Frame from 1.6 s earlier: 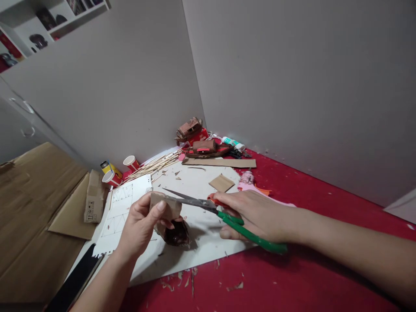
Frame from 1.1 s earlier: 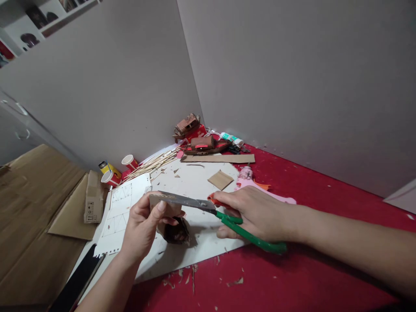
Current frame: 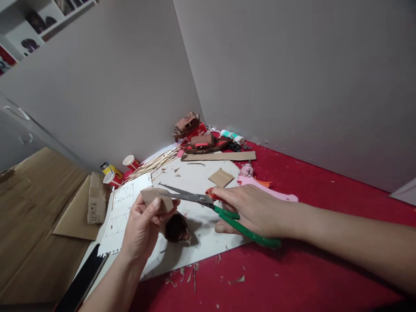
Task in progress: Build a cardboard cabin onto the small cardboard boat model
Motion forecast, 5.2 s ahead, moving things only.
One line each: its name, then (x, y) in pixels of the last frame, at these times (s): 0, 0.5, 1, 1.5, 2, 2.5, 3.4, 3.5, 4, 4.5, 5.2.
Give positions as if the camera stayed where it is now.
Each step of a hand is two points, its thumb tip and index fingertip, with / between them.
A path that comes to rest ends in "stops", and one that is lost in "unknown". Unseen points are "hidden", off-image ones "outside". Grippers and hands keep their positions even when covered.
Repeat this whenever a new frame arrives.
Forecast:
green and orange scissors: (216, 205) (217, 209) (218, 208) (220, 210) (220, 211) (222, 213) (221, 200) (221, 201) (220, 204) (221, 207) (220, 203)
small rounded cardboard piece: (158, 199) (162, 203) (164, 206) (164, 208) (166, 212) (167, 212) (154, 204) (156, 205) (165, 206) (168, 209) (163, 207)
left hand: (161, 198)/(161, 191) (167, 202)/(163, 197) (167, 205)/(161, 200) (167, 208)/(163, 204) (172, 213)/(168, 211) (172, 213)/(172, 211) (155, 200)/(150, 197) (155, 200)/(148, 194) (162, 204)/(156, 201) (166, 205)/(154, 204) (162, 202)/(154, 195)
right hand: (211, 227)/(218, 208) (212, 232)/(219, 212) (213, 230)/(222, 209) (215, 231)/(225, 210) (217, 229)/(223, 208) (217, 230)/(224, 211) (214, 221)/(224, 204) (214, 224)/(224, 206) (213, 225)/(223, 209) (214, 225)/(228, 212) (212, 223)/(219, 205)

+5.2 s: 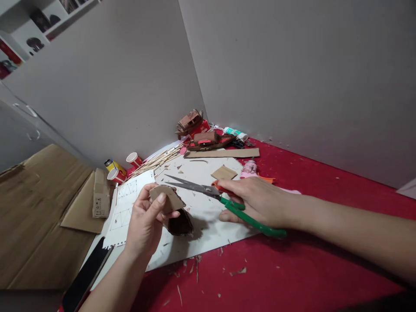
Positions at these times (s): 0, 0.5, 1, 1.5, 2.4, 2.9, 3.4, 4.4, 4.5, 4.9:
green and orange scissors: (223, 197) (220, 202) (221, 206) (222, 194) (224, 202) (226, 203) (224, 201) (230, 215) (231, 217) (231, 222)
small rounded cardboard piece: (167, 199) (171, 199) (172, 199) (169, 197) (168, 197) (167, 198) (167, 200) (168, 202) (170, 202) (174, 205)
left hand: (167, 194)/(158, 188) (169, 193)/(162, 189) (170, 195)/(161, 190) (165, 192)/(157, 187) (166, 193)/(156, 189) (165, 193)/(158, 189) (166, 193)/(160, 188) (171, 194)/(164, 193) (173, 195)/(167, 196) (178, 199)/(171, 200)
right hand: (215, 216)/(222, 199) (214, 221)/(220, 201) (213, 224)/(223, 209) (214, 211)/(232, 204) (217, 221)/(233, 208) (217, 221)/(233, 210) (218, 217)/(233, 210) (228, 235)/(242, 221) (229, 237)/(244, 224) (232, 247)/(247, 235)

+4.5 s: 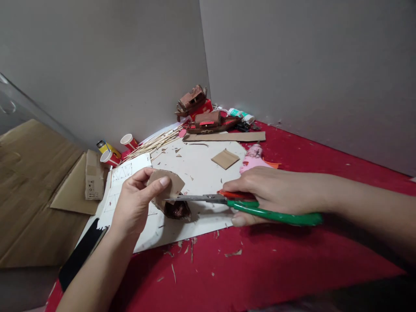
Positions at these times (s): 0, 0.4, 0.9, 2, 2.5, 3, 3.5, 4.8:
green and orange scissors: (231, 201) (234, 204) (244, 210) (272, 234) (282, 248) (272, 148) stops
small rounded cardboard piece: (166, 185) (170, 189) (170, 202) (191, 229) (196, 232) (152, 209) (170, 209) (169, 201)
left hand: (170, 178)/(162, 179) (176, 182)/(167, 184) (176, 195)/(166, 197) (199, 223)/(182, 218) (205, 224)/(188, 220) (159, 212)/(154, 211) (169, 216)/(165, 217) (169, 210)/(164, 214)
right hand: (229, 222)/(244, 209) (232, 232)/(247, 219) (234, 247)/(248, 236) (267, 289)/(302, 264) (292, 303)/(319, 268) (278, 162)/(290, 158) (278, 152)/(292, 144) (174, 199)/(177, 200)

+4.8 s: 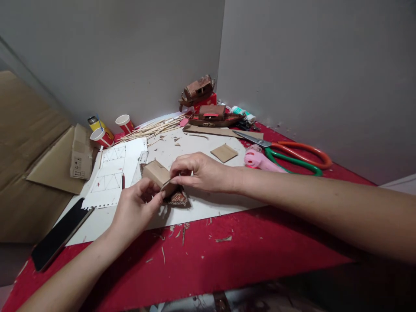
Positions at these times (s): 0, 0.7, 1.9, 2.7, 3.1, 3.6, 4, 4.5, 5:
small rounded cardboard piece: (167, 184) (176, 180) (144, 205) (148, 200) (151, 190) (154, 189) (153, 189) stops
cardboard boat model with plain roof: (162, 181) (154, 182) (145, 183) (152, 183) stops
left hand: (166, 193)/(159, 197) (162, 184)/(157, 165) (134, 204)/(138, 198) (138, 202)/(146, 200) (141, 191)/(143, 196) (143, 188)/(143, 192) (144, 188)/(143, 192) (141, 187)/(140, 194) (141, 189)/(139, 197)
right hand: (173, 182)/(176, 184) (174, 180)/(175, 183) (147, 219)/(154, 207) (144, 164)/(141, 156) (140, 163)/(139, 166) stops

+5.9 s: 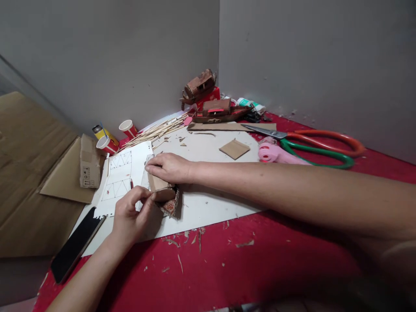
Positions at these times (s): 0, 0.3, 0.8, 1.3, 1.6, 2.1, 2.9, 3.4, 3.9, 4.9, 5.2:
small rounded cardboard piece: (165, 195) (165, 194) (165, 197) (166, 197) (165, 197) (151, 199) (169, 222) (159, 213) (161, 223) (168, 252) (154, 207)
cardboard boat model with plain roof: (164, 185) (163, 185) (164, 185) (163, 186) (162, 186) (139, 181) (153, 194) (149, 193) (156, 204) (175, 231) (160, 196)
left hand: (152, 195)/(153, 202) (153, 196)/(151, 203) (154, 195)/(150, 203) (162, 198)/(144, 164) (166, 200)/(147, 160) (149, 196)/(105, 159) (161, 213)/(113, 179) (157, 212)/(124, 172) unknown
right hand: (146, 169)/(145, 173) (145, 169)/(145, 173) (146, 169)/(146, 175) (147, 171)/(145, 176) (149, 171)/(145, 174) (162, 146)/(158, 146) (175, 186)/(154, 168) (177, 179)/(162, 162) (188, 174)/(175, 168) (188, 180)/(178, 192) (205, 161)/(194, 158)

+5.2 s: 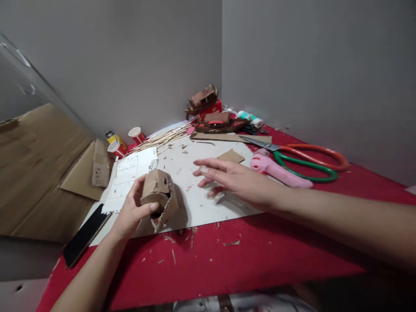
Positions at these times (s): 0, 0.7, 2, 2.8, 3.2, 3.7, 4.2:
small rounded cardboard piece: (153, 204) (166, 194) (141, 203) hidden hidden hidden hidden
cardboard boat model with plain roof: (159, 196) (163, 186) (164, 189) (167, 190) stops
pink glue gun: (277, 171) (270, 167) hidden (193, 215) (195, 213) (200, 211) (205, 208)
left hand: (157, 205)/(152, 177) (165, 193)/(148, 171) (136, 195)/(135, 191) (157, 176)/(162, 169) stops
right hand: (197, 167)/(190, 164) (265, 172)/(269, 162) unknown

